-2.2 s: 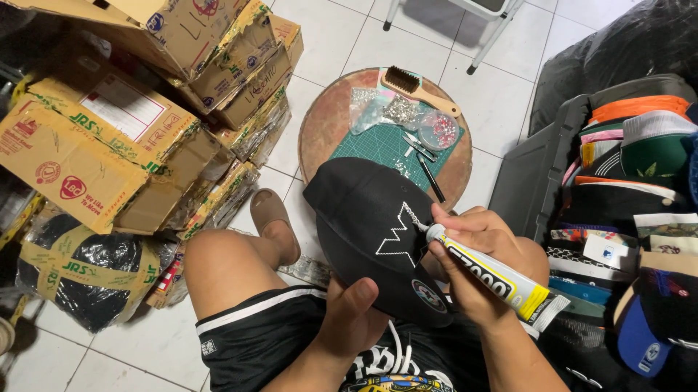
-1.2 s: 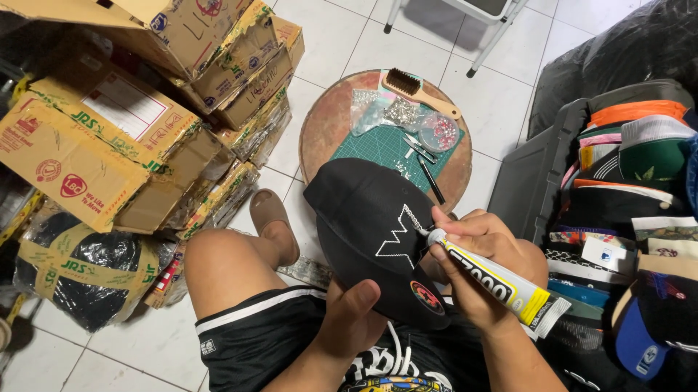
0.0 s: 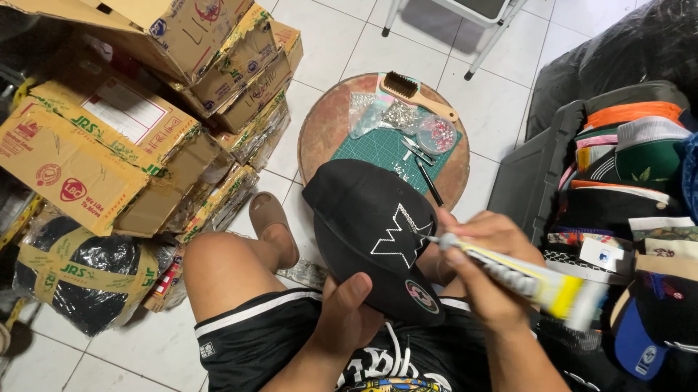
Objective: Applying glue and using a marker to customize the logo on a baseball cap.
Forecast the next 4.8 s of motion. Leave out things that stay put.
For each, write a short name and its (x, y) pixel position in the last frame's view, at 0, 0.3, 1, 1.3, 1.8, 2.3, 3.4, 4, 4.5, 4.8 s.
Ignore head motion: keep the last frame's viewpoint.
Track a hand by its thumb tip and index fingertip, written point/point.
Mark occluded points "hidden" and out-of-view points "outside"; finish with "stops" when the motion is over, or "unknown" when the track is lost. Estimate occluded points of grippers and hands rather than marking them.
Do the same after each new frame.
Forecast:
black baseball cap with white outlined logo: (371, 237) (357, 221) (317, 187) (293, 149) (339, 127) (330, 83) (340, 156) stops
E7000 glue tube: (521, 279) (501, 257) (463, 219) (453, 208) (488, 169) (494, 173) (496, 174) (491, 161) (483, 167) (486, 166)
small white glue tube cap: hidden hidden hidden hidden hidden hidden (407, 164) (432, 173) (435, 180) (437, 179)
left hand: (369, 276)/(379, 224) (352, 260)/(363, 223) (299, 214)/(312, 186) (269, 183)/(278, 152) (311, 150)/(314, 138) (298, 114)/(296, 104) (406, 168)/(403, 161) (435, 176)/(436, 161) (441, 183)/(438, 166) (442, 183)/(437, 168)
right hand: (458, 252)/(464, 248) (568, 243)/(562, 218) unknown

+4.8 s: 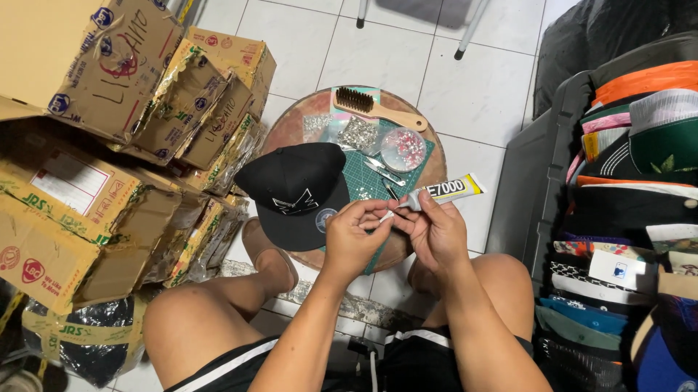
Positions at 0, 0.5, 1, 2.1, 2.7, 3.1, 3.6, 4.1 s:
E7000 glue tube: (445, 191) (444, 191) (445, 191) (432, 194) (432, 209) (418, 215) (392, 130) (298, 126)
left hand: (392, 220)/(385, 202) (395, 221)/(386, 204) (391, 223)/(383, 204) (385, 225)/(386, 202) (385, 231)/(381, 223) (387, 245)/(386, 243) (324, 245)/(312, 235) (267, 249)/(262, 243)
right hand: (423, 193)/(414, 195) (423, 195)/(414, 197) (421, 196)/(413, 198) (401, 202)/(403, 197) (407, 215)/(402, 216) (394, 228)/(393, 232) (372, 158)/(384, 132) (321, 121)/(313, 109)

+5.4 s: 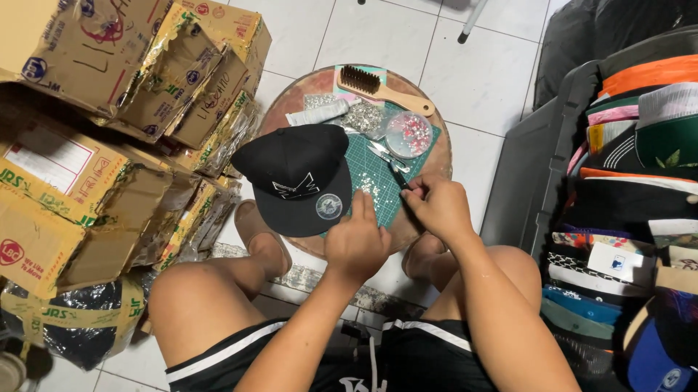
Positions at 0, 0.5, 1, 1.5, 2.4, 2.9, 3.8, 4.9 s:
black pen with blue tip: (400, 180) (405, 176) (413, 197) (424, 170) (412, 177) (406, 178) (403, 179) (426, 168)
left hand: (382, 230)/(366, 197) (394, 225)/(376, 189) (385, 224)/(370, 194) (372, 200)/(370, 202) (353, 207)/(355, 207) (304, 229)/(316, 237) (296, 233)/(278, 238) (267, 213)/(258, 196)
right hand: (404, 195)/(411, 189) (410, 194)/(415, 187) (411, 189)/(399, 169) (406, 168)/(398, 163) (396, 181)/(391, 174) (390, 182)/(386, 177) (387, 185)/(383, 179) (411, 169)/(407, 172)

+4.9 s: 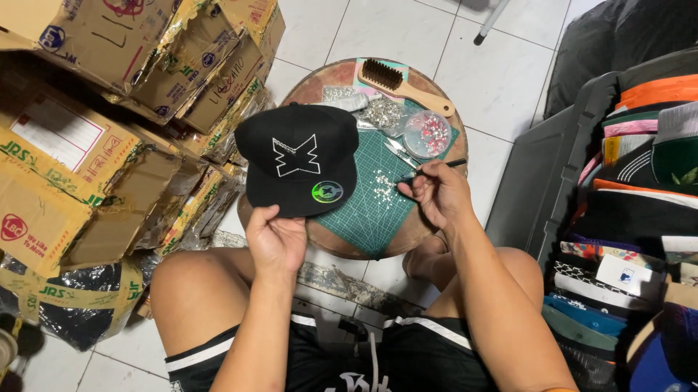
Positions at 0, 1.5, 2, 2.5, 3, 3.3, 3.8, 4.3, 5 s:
black baseball cap with white outlined logo: (299, 158) (340, 266) (347, 276) (317, 233) (270, 199) (270, 196) (268, 190) (273, 193) (277, 196)
black pen with blue tip: (438, 168) (465, 250) (464, 274) (494, 212) (452, 185) (434, 176) (416, 176) (413, 178) (421, 175)
left hand: (278, 202)/(269, 185) (322, 349)/(335, 251) (328, 362)/(342, 259) (294, 273)/(305, 227) (229, 244)/(246, 194) (225, 240)/(244, 192) (222, 229)/(246, 187) (229, 230)/(257, 190) (234, 233)/(261, 192)
right hand: (423, 167)/(420, 170) (443, 248)/(437, 251) (429, 266)/(433, 267) (481, 206)/(473, 204) (431, 190)/(431, 183) (416, 180)/(416, 172) (401, 180)/(398, 174) (398, 182)/(395, 177) (406, 177)/(402, 174)

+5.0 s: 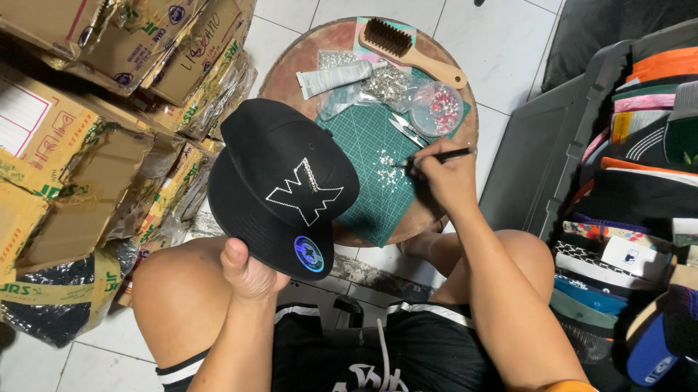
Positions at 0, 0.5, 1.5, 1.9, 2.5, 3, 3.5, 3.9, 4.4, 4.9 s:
black baseball cap with white outlined logo: (284, 187) (308, 191) (338, 215) stops
black pen with blue tip: (436, 157) (458, 160) (451, 191) (444, 196) (440, 201) (448, 199) (441, 207) (439, 205) (450, 203) (442, 206)
left hand: (237, 234)/(265, 183) (268, 233)/(294, 181) (331, 264)/(335, 192) (332, 265)/(332, 188) (336, 269)/(333, 189) (336, 267)/(333, 186) (335, 272)/(336, 191) (335, 271)/(333, 189) (328, 270)/(333, 201) (330, 272)/(333, 203)
right hand: (419, 159)/(415, 156) (451, 159)/(445, 158) (420, 193)/(422, 185) (416, 194)/(417, 188) (409, 196)/(409, 191) (418, 195)/(418, 189) (406, 202)/(408, 197) (405, 200)/(408, 196) (418, 199)/(420, 193) (409, 202)/(410, 198)

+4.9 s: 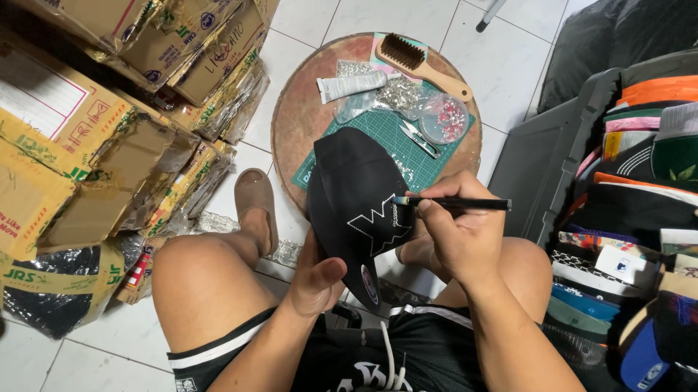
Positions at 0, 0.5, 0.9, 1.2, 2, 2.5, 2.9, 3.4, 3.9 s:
black pen with blue tip: (452, 203) (466, 199) (464, 213) (459, 217) (463, 225) (459, 229) (459, 227) (461, 228) (470, 223)
left hand: (346, 260)/(350, 197) (342, 261)/(346, 200) (336, 271)/(337, 217) (340, 273)/(339, 217) (335, 275)/(339, 225) (338, 277)/(338, 220) (341, 277)/(339, 216) (343, 278)/(338, 215) (344, 276)/(340, 210)
right hand: (421, 198)/(422, 194) (433, 195)/(435, 191) (428, 208)/(431, 203) (423, 211)/(425, 206) (425, 217)/(428, 212) (423, 220)/(426, 216) (422, 219)/(425, 214) (423, 218)/(428, 213) (431, 215)/(433, 211)

